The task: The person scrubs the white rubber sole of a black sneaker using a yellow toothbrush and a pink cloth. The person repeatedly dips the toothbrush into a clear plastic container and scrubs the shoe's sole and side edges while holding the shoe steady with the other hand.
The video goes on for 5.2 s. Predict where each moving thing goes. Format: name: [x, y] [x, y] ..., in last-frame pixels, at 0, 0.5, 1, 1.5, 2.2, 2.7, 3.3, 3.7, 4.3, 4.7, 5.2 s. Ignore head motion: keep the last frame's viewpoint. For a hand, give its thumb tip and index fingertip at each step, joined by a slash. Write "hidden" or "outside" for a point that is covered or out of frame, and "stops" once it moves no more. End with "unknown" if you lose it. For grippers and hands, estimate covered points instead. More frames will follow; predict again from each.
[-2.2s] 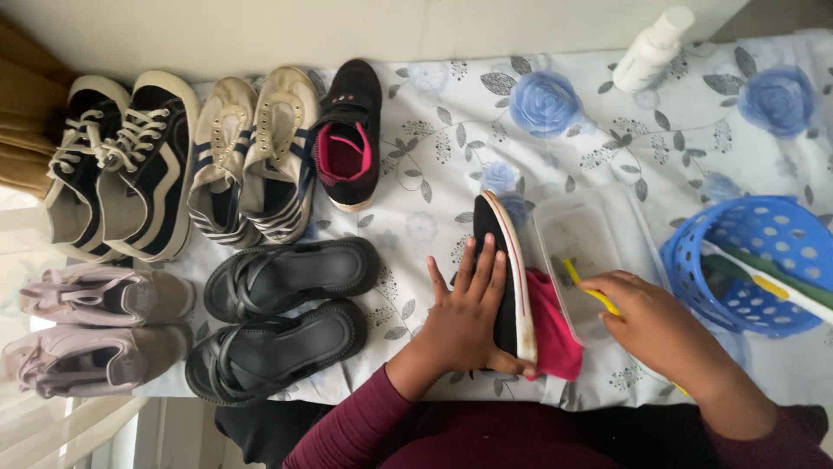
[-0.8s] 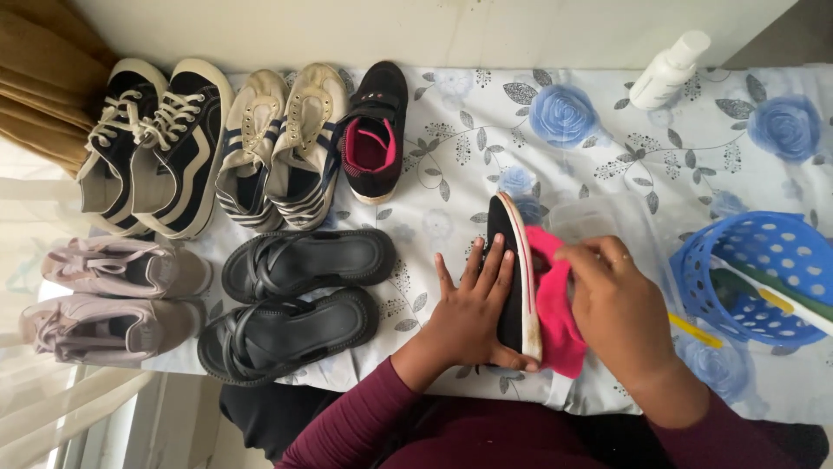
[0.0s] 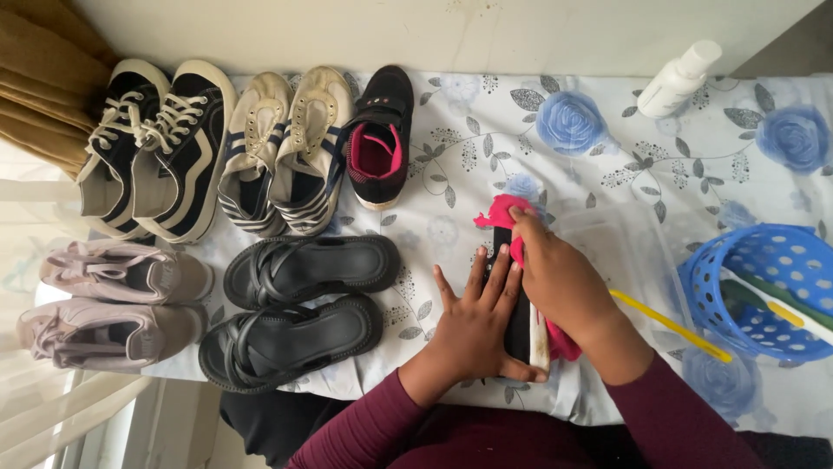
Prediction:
yellow toothbrush: [656, 315] [656, 315] [656, 315] [656, 315] [656, 315] [656, 315] [656, 315] [636, 302] [654, 289] [650, 292] [651, 281]
pink cloth: [518, 234] [518, 238] [535, 280] [543, 318] [540, 322] [552, 304] [559, 321] stops
left hand: [541, 381]/[518, 265] [542, 383]/[518, 267] [543, 382]/[530, 268] [542, 387]/[512, 265] [537, 387]/[508, 265] [537, 384]/[508, 266] [540, 387]/[510, 266] [540, 385]/[513, 269] [535, 389]/[543, 285] stops
right hand: [528, 247]/[514, 226] [545, 286]/[525, 263] [556, 353]/[537, 293] [577, 377]/[562, 363] [556, 344]/[547, 331] [539, 354]/[535, 337] [599, 324]/[595, 292] [642, 337]/[624, 295] [626, 326]/[618, 280] [628, 337]/[610, 279] [638, 333]/[619, 269]

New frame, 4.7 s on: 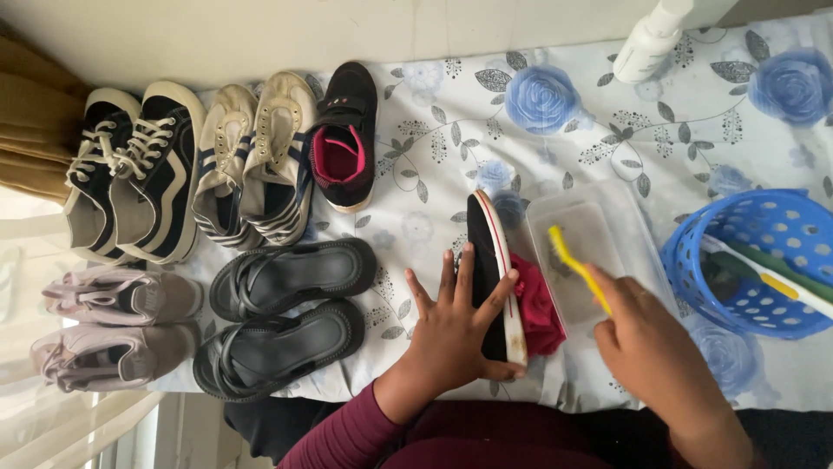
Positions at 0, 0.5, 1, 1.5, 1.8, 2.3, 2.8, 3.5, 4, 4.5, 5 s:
yellow toothbrush: [596, 287] [584, 276] [456, 247] [417, 226] [428, 224] [405, 215] [400, 240] [398, 242] [412, 197] [402, 238] [410, 196]
right hand: [607, 323]/[584, 264] [614, 319]/[591, 254] [573, 302]/[533, 247] [554, 268]/[506, 217] [552, 247]/[509, 206] [518, 249]/[477, 187] [530, 274]/[492, 211] [531, 274]/[489, 208] [524, 241]/[481, 176] [531, 269]/[494, 208] [518, 226]/[476, 180]

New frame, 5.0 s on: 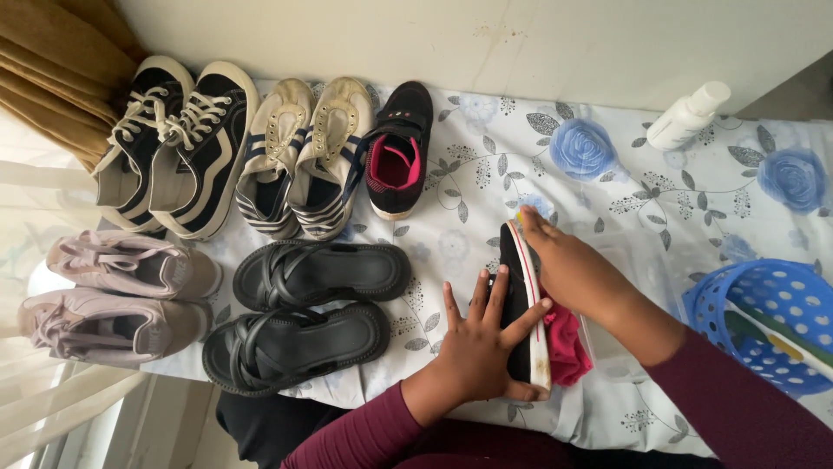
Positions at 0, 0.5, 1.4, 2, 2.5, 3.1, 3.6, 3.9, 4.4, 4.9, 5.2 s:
yellow toothbrush: [523, 208] [535, 270] [512, 212] [526, 264] [511, 222] [520, 224] [526, 223] [540, 266] [540, 276] [539, 286] [538, 293]
left hand: [541, 404]/[547, 301] [542, 405]/[548, 305] [544, 404]/[548, 303] [544, 402]/[550, 305] [544, 405]/[552, 305] [545, 406]/[559, 307] [549, 400]/[528, 288] [548, 400]/[524, 287] [547, 401]/[519, 285] stops
right hand: [558, 260]/[523, 211] [570, 324]/[540, 258] [550, 253]/[515, 209] [576, 314]/[530, 247] [559, 293]/[514, 219] [567, 289]/[523, 217] [573, 267]/[531, 216] [583, 327]/[547, 254] [561, 266]/[529, 212] [586, 355]/[548, 273] [566, 294]/[533, 233]

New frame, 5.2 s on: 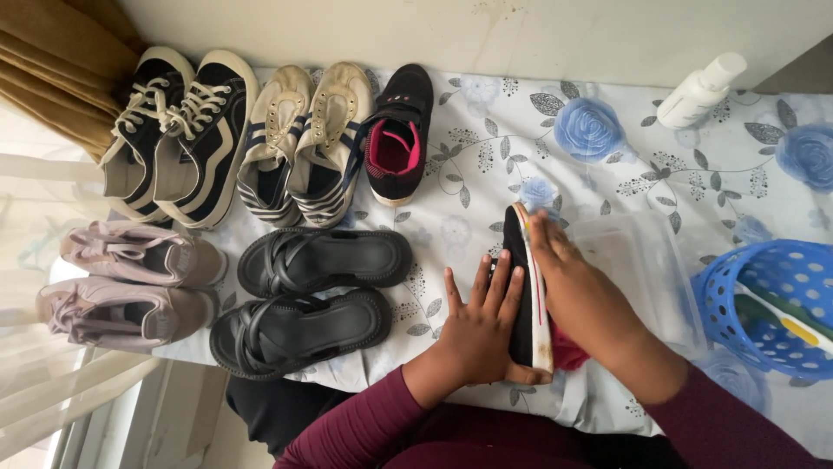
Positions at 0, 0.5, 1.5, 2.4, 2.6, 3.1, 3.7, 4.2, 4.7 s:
yellow toothbrush: [539, 277] [537, 287] [525, 235] hidden hidden hidden [530, 293] [535, 327] [540, 364]
left hand: [546, 386]/[517, 269] [546, 385]/[518, 270] [546, 385]/[523, 273] [549, 387]/[520, 270] [550, 387]/[520, 271] [549, 385]/[519, 270] [548, 385]/[517, 271] [552, 389]/[553, 282] [546, 397]/[552, 281]
right hand: [568, 278]/[534, 216] [563, 347]/[545, 278] [552, 279]/[531, 224] [589, 350]/[546, 298] [582, 360]/[548, 302] [580, 364]/[542, 306] [581, 346]/[538, 283] [587, 380]/[544, 318] [580, 409]/[546, 359]

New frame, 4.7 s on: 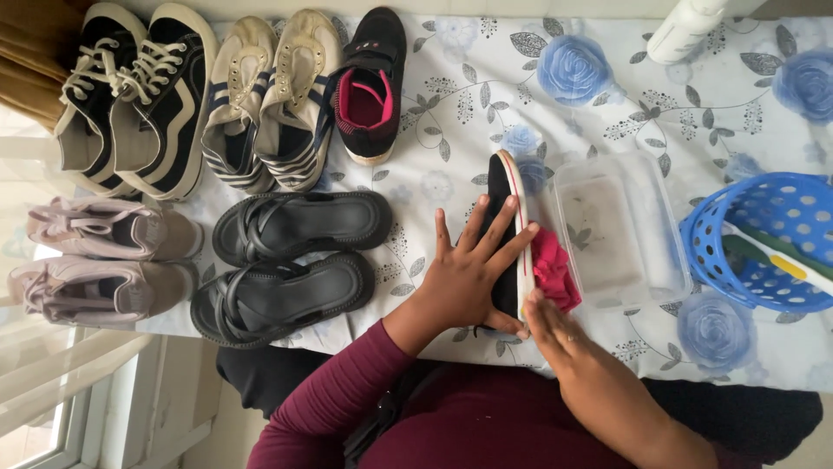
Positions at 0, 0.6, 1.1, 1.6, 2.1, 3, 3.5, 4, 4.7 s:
yellow toothbrush: [523, 313] [519, 284] [517, 260] hidden hidden [522, 280] [529, 272] [601, 260] [578, 204]
left hand: [530, 345]/[533, 227] [535, 337]/[508, 221] [535, 341]/[497, 222] [540, 337]/[503, 222] stops
right hand: [564, 355]/[528, 306] [554, 326]/[525, 279] [559, 303]/[524, 251] [579, 334]/[532, 287] [567, 346]/[531, 313] [567, 316]/[525, 273] [574, 309]/[531, 266] [616, 296]/[596, 238] [566, 273]/[557, 233]

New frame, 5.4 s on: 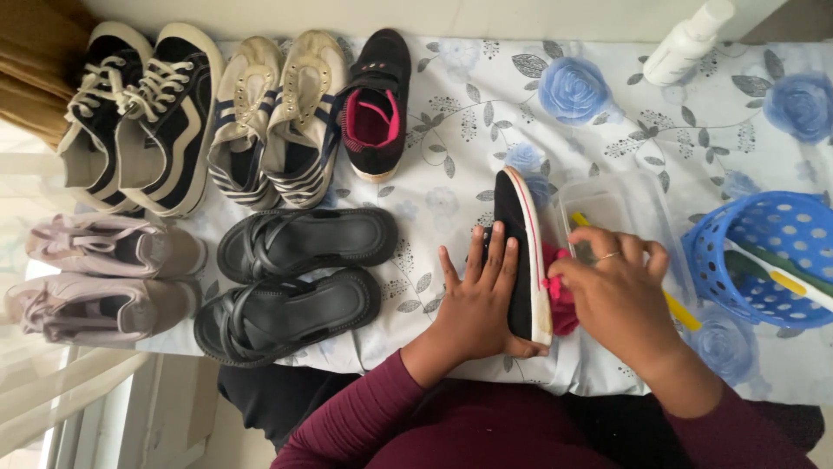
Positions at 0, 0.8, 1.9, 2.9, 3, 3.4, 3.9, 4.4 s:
pink cloth: [560, 292] [549, 261] [528, 242] [552, 254] [560, 267] [571, 220] [555, 218] [585, 317]
left hand: [542, 357]/[512, 240] [543, 357]/[511, 240] [539, 354]/[505, 241] [531, 356]/[495, 240] [536, 354]/[499, 237] [543, 352]/[506, 238] stops
right hand: [566, 281]/[563, 275] [562, 228]/[563, 217] [530, 274]/[525, 268] [545, 275]/[527, 263] [562, 304]/[538, 290] [570, 247]/[547, 206] [532, 267]/[518, 241] [569, 320]/[549, 314]

